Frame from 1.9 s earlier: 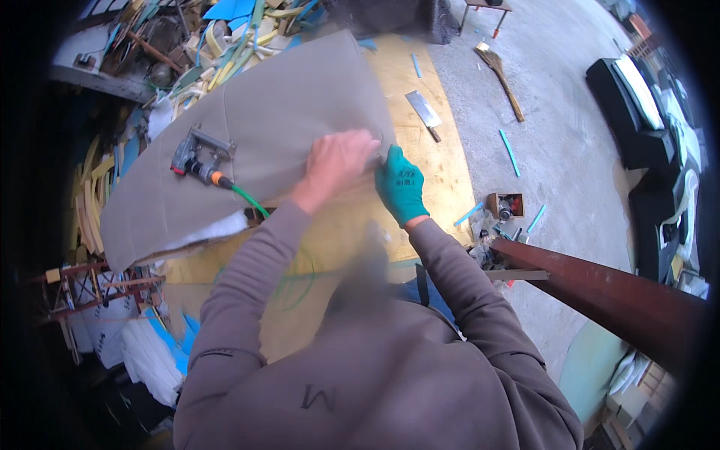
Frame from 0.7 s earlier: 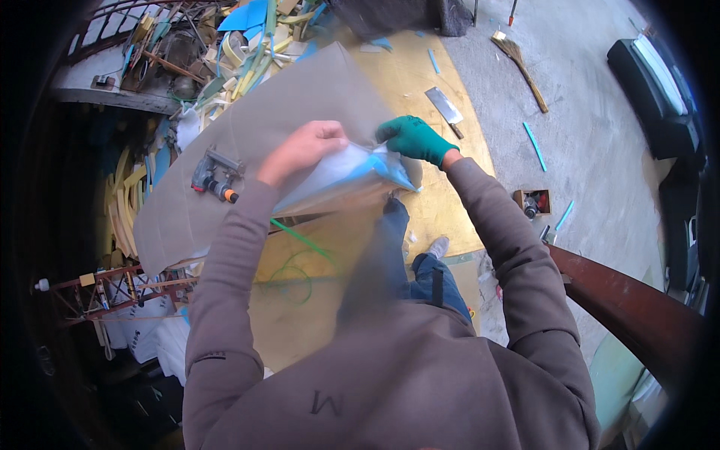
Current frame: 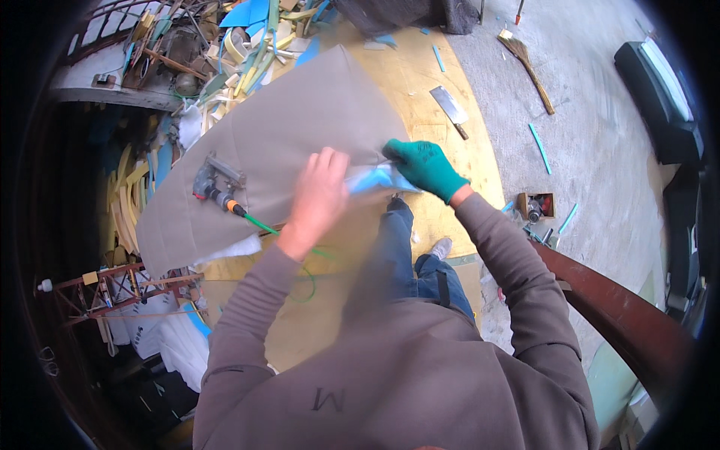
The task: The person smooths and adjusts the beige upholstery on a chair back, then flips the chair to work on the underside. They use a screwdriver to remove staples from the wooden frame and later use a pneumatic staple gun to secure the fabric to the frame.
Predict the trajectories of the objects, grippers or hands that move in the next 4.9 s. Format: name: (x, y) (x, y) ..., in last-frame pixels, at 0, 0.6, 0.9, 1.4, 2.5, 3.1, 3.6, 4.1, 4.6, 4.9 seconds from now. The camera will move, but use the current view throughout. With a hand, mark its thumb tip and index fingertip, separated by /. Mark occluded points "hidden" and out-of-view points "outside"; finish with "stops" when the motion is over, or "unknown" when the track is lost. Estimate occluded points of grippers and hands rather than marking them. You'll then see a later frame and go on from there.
beige upholstered chair back: (264, 152) (258, 164) (254, 170) (255, 175) (266, 158) (281, 163) (278, 150) (275, 153) (267, 157) (257, 164)
left hand: (337, 177)/(342, 164) (353, 166)/(349, 168) (364, 161)/(355, 167) (369, 184)/(363, 190) (347, 48)/(341, 56) (368, 101)/(366, 99) (383, 194)/(383, 187) (374, 185)/(379, 169) (353, 200)/(364, 181) (355, 192)/(357, 190)
right hand: (393, 163)/(387, 151) (388, 163)/(384, 148) (386, 167)/(386, 155) (395, 190)/(397, 186) (384, 208)/(395, 203) (394, 208)/(397, 197) (394, 212)/(392, 204) (386, 200)/(384, 195) (391, 196)/(392, 192) (395, 188)/(398, 182)

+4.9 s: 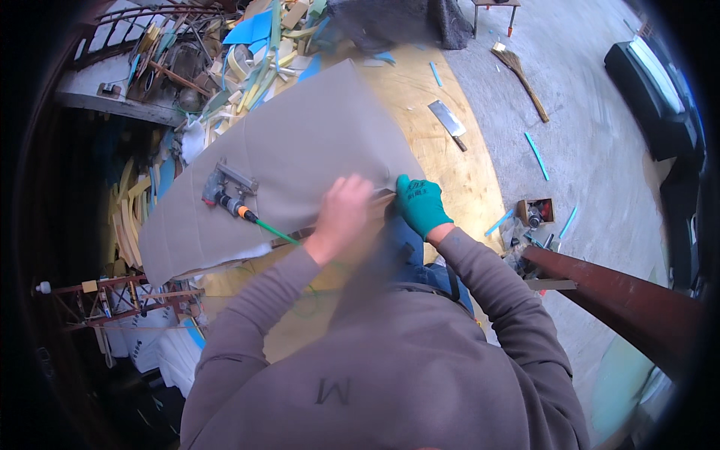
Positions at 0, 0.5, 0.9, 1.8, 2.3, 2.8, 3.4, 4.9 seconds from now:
beige upholstered chair back: (268, 169) (266, 176) (269, 171) (282, 165) (248, 175) (268, 175) (279, 193) (297, 186)
pneumatic staple gun with green hose: (228, 191) (228, 191) (228, 191) (228, 191) (228, 191) (227, 187) (340, 299) (393, 233)
left hand: (364, 195)/(365, 193) (376, 206)/(374, 209) (386, 209)/(387, 205) (389, 185)/(391, 174) (396, 179)/(404, 171) (392, 177)/(405, 165) (373, 175)/(387, 165) (370, 181)/(385, 170)
right hand: (400, 193)/(403, 188) (411, 203)/(413, 200) (402, 207)/(403, 202) (386, 203)/(388, 196) (282, 289)/(280, 284) (250, 247)/(241, 240) (336, 312)/(335, 287) (378, 225)/(376, 222)

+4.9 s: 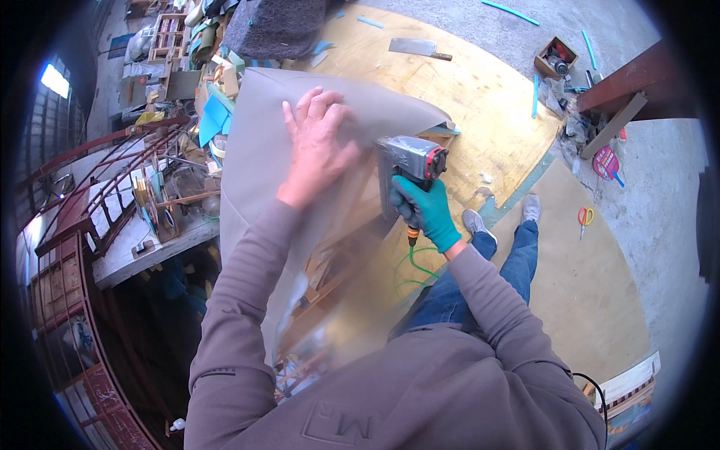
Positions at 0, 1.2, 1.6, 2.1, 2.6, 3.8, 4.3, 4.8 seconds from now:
beige upholstered chair back: (281, 202) (279, 214) (287, 197) (302, 168) (293, 202) (266, 284) (261, 299) (247, 317)
pneumatic staple gun with green hose: (409, 174) (584, 191) (566, 126) (527, 58) (510, 22) (426, 138) (268, 196) (254, 238)
left hand: (348, 143)/(350, 121) (285, 78)/(279, 64) (264, 75)/(266, 79) (264, 94)/(277, 110) (244, 156)/(251, 158) (292, 311)/(279, 300) (276, 318)/(270, 315) (267, 327)/(260, 327)
right hand: (396, 180)/(396, 178) (571, 186)/(573, 181) (562, 127)/(563, 127) (524, 65)/(524, 67) (508, 25)/(510, 30) (428, 162)/(427, 140) (284, 211)/(261, 191) (294, 305)/(299, 299)

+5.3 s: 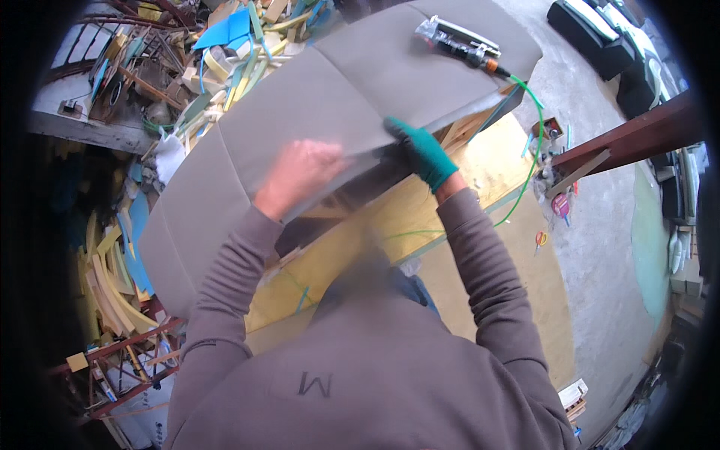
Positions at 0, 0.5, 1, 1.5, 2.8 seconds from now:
beige upholstered chair back: (315, 135) (319, 111) (340, 119) (340, 109) (355, 116)
left hand: (351, 162)/(322, 163) (350, 181)/(332, 176) (343, 165)/(323, 169) (344, 174)/(326, 170) (328, 68)/(317, 52)
right hand: (390, 118)/(378, 126) (392, 134)/(382, 135) (379, 143)/(370, 139) (373, 143)/(365, 137) (378, 178)/(368, 154)

